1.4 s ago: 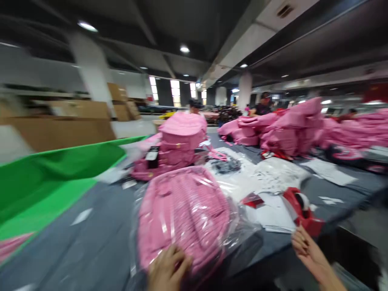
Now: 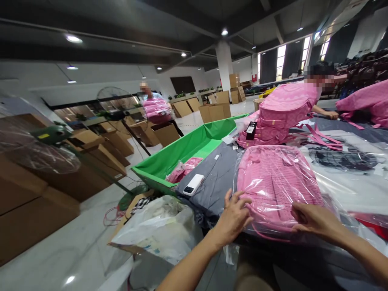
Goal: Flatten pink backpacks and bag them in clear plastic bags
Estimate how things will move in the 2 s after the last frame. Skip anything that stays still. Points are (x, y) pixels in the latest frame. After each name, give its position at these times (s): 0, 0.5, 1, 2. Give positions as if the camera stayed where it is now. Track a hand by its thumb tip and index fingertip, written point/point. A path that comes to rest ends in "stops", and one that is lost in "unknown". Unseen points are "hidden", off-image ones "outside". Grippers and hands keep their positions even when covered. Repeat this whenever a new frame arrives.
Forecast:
clear plastic bag: (279, 191) (282, 194) (272, 195) (279, 191)
left hand: (255, 219)/(251, 218) (248, 205)/(249, 208) (247, 208)/(244, 208) (250, 206)/(249, 209)

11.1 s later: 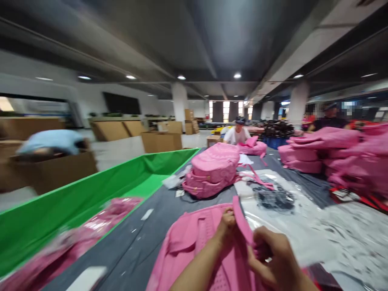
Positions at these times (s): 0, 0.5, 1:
pink backpack: (203, 252) (230, 258) (216, 271)
left hand: (241, 218)/(242, 226) (246, 213)/(244, 220) outside
right hand: (247, 250)/(254, 253) (260, 205)/(263, 203) (219, 222)/(215, 209)

